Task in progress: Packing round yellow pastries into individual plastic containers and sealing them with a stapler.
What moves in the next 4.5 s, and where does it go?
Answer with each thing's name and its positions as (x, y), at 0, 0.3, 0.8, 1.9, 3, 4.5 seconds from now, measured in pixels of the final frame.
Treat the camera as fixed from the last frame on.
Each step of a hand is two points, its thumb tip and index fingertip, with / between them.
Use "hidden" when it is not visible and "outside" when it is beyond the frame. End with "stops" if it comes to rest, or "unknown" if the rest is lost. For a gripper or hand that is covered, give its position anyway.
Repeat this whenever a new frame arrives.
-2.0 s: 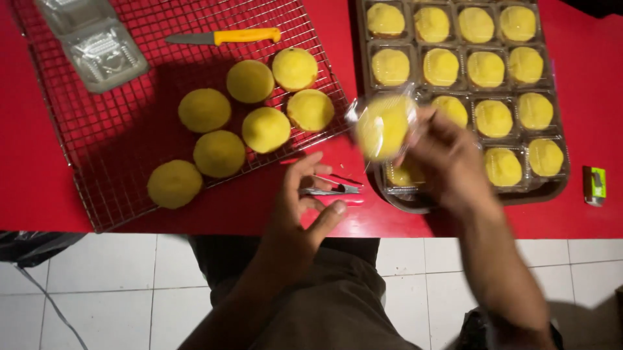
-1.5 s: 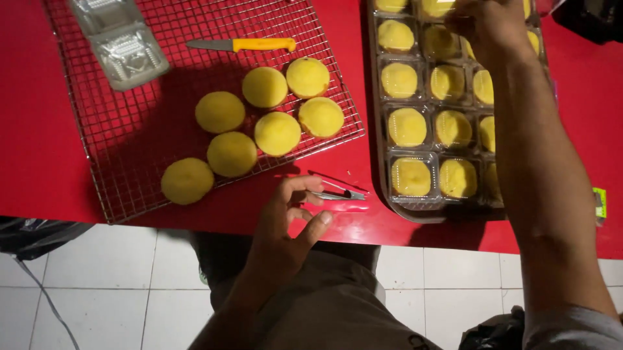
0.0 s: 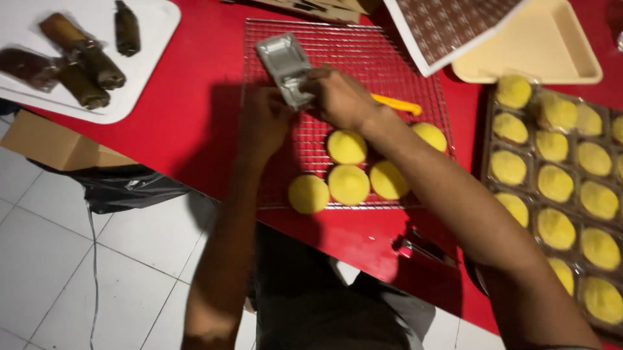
stack of open clear clamshell containers: (288, 70) (291, 76) (296, 100) (310, 98) stops
single clear clamshell container: hidden hidden hidden (307, 86) (295, 141) (376, 173)
small knife with yellow handle: (380, 99) (380, 99) (380, 99) (380, 99) (380, 99) (505, 185)
left hand: (296, 107)/(287, 94) (295, 123)/(281, 94) (296, 142)/(277, 111) (291, 137)/(293, 109) (268, 144)/(318, 132) (348, 170)/(387, 177)
right hand: (305, 110)/(305, 101) (306, 120)/(307, 118) (303, 138)/(299, 137) (333, 69)/(327, 67) (366, 208)/(359, 202) (510, 205)/(501, 188)

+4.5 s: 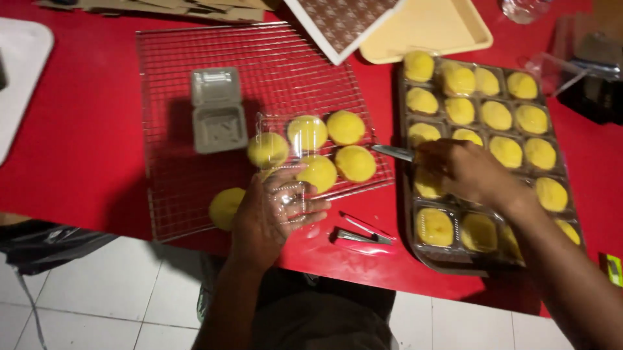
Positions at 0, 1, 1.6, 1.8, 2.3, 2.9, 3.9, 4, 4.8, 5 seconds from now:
single clear clamshell container: (287, 170) (301, 171) (300, 171) (301, 171) (298, 173) (298, 172) (304, 168) (302, 164) (316, 174) (316, 175)
round yellow pastry: (355, 163) (355, 163) (355, 163) (355, 163) (355, 165) (354, 167) (371, 173) (359, 180) (325, 199) (324, 200)
small knife with yellow handle: (417, 157) (415, 156) (417, 154) (406, 154) (398, 156) (397, 156) hidden hidden (364, 183) (364, 182)
left hand: (255, 174)/(302, 171) (272, 171)/(314, 167) (272, 171)/(314, 167) (272, 171)/(314, 168) (270, 171)/(315, 169) (272, 169)/(317, 169) (272, 173)/(321, 164) (277, 170)/(316, 154) (289, 176)/(317, 165) (292, 175)/(329, 166)
right hand: (426, 174)/(416, 160) (414, 165)/(416, 155) (415, 159)/(406, 143) (401, 161)/(399, 146) (379, 165)/(410, 167) (373, 168)/(402, 164) (386, 171)/(399, 176) (377, 181)/(391, 187) (342, 206)/(377, 194) (338, 205)/(373, 191)

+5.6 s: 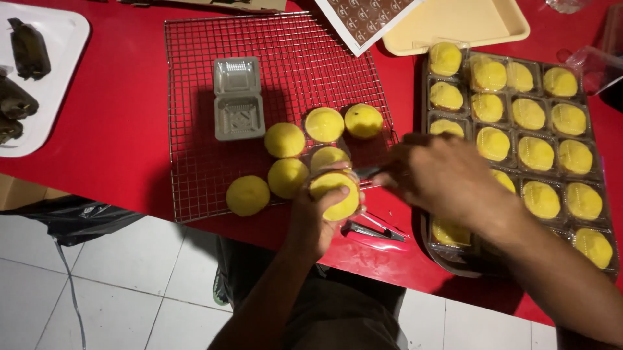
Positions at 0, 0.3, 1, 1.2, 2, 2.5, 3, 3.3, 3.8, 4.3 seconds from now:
single clear clamshell container: (331, 170) (327, 168) (337, 174) (332, 173) (318, 172) (326, 174) (336, 177) (330, 173) (295, 172) (309, 183)
round yellow pastry: (335, 195) (330, 194) (339, 204) (335, 202) (332, 199) (334, 201) (339, 207) (332, 201) (315, 193) (326, 208)
small knife with yellow handle: (382, 170) (421, 168) (400, 145) (436, 130) (387, 193) (378, 185) (379, 183) (386, 165) (385, 210) (370, 174)
left hand: (350, 189)/(347, 165) (346, 193)/(345, 166) (355, 205)/(360, 183) (350, 201)/(350, 175) (288, 172)/(338, 163) (291, 172)/(339, 167) (304, 170)/(352, 174) (296, 169)/(345, 167) (272, 187)/(305, 161) (291, 186)/(324, 168)
right hand: (388, 183)/(406, 174) (414, 192)/(406, 181) (391, 178)/(387, 171) (401, 172)/(395, 157) (402, 203)/(362, 186) (398, 186)/(362, 180) (397, 189)/(362, 186) (399, 186)/(380, 178) (388, 217)/(372, 198) (408, 176)/(356, 173)

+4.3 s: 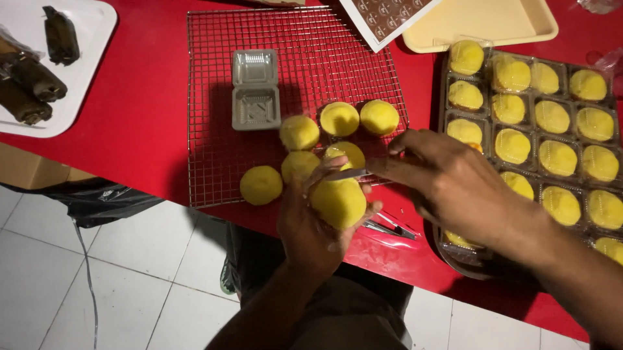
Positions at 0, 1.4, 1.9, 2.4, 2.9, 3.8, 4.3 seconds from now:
single clear clamshell container: (323, 175) (325, 174) (330, 173) (319, 175) (289, 185) (290, 182) (339, 182)
round yellow pastry: (339, 201) (336, 204) (339, 205) (333, 205) (317, 200) (316, 202) (340, 216)
small knife with yellow handle: (385, 169) (416, 192) (405, 197) (398, 200) (369, 209) (374, 197) (382, 180)
left hand: (305, 177)/(338, 161) (287, 161)/(348, 169) (294, 167)/(340, 165) (282, 170)/(342, 171) (258, 188)/(311, 163) (264, 194)/(308, 164) (301, 170)/(346, 180)
right hand: (423, 173)/(370, 167) (459, 198)/(388, 201) (443, 202)/(372, 207) (440, 215)/(374, 212) (372, 220)/(350, 201) (376, 214)/(354, 188) (414, 188)/(371, 183)

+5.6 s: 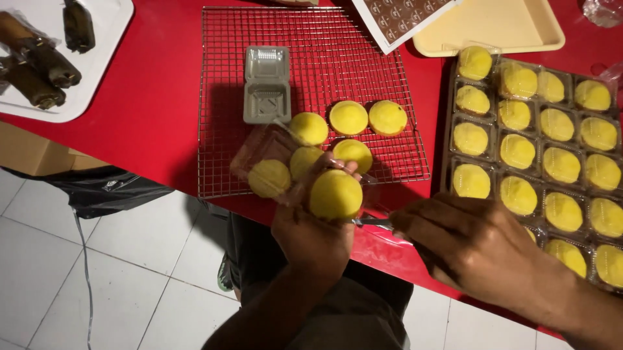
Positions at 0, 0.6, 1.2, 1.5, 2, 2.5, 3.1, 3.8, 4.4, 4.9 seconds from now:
single clear clamshell container: (302, 180) (307, 185) (350, 187) (353, 186) (351, 185) (355, 183) (347, 183) (306, 187) (301, 186) (318, 197)
round yellow pastry: (336, 195) (339, 204) (361, 219) (363, 220) (358, 218) (362, 214) (360, 212) (337, 205) (329, 207) (327, 227)
small knife with yellow handle: (397, 226) (416, 212) (453, 188) (450, 187) (443, 194) (444, 199) (427, 210) (391, 209) (377, 198) (397, 69)
left hand: (299, 187)/(328, 157) (315, 180)/(332, 167) (345, 180)/(370, 184) (346, 181)/(379, 187) (341, 173)/(366, 177) (342, 173)/(374, 178) (338, 177)/(366, 171) (307, 183)/(336, 166) (305, 179)/(329, 169) (280, 175)/(338, 177)
right hand: (427, 233)/(397, 219) (401, 221)/(404, 220) (446, 214)/(438, 209) (430, 203)/(446, 217) (430, 215)/(428, 217) (460, 213)/(427, 215) (442, 222)/(408, 222) (395, 218)/(383, 206) (389, 206)/(373, 193) (406, 87)/(394, 70)

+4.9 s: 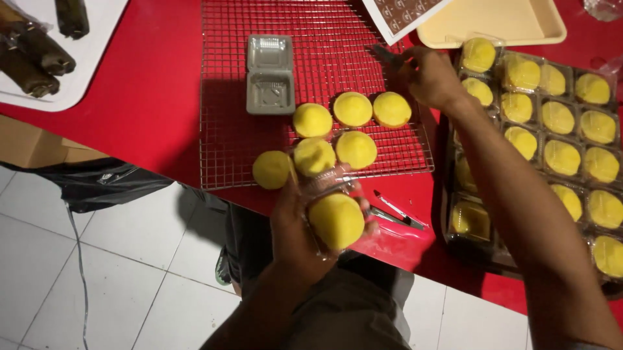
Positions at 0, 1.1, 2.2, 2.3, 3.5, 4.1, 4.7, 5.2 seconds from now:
single clear clamshell container: (326, 190) (357, 213) (343, 186) (345, 182) stops
round yellow pastry: (336, 220) (357, 213) (343, 186) (345, 182) stops
small knife with yellow handle: (401, 62) (400, 78) stops
pink and metal stapler: (399, 221) (399, 221) (414, 216) (421, 218) (408, 218) (396, 217) (388, 216) (399, 214)
left hand: (288, 168)/(346, 170) (355, 194)/(365, 194) (370, 197)/(352, 163) (369, 193)/(349, 162) (380, 202)/(349, 165) (376, 198)/(347, 163) stops
right hand: (411, 80)/(398, 63) (362, 246)/(357, 200) (420, 210)/(395, 193) (414, 216)/(395, 207) (427, 208)/(383, 194) (400, 223)/(368, 205) (385, 220)/(370, 209) (403, 215)/(378, 203)

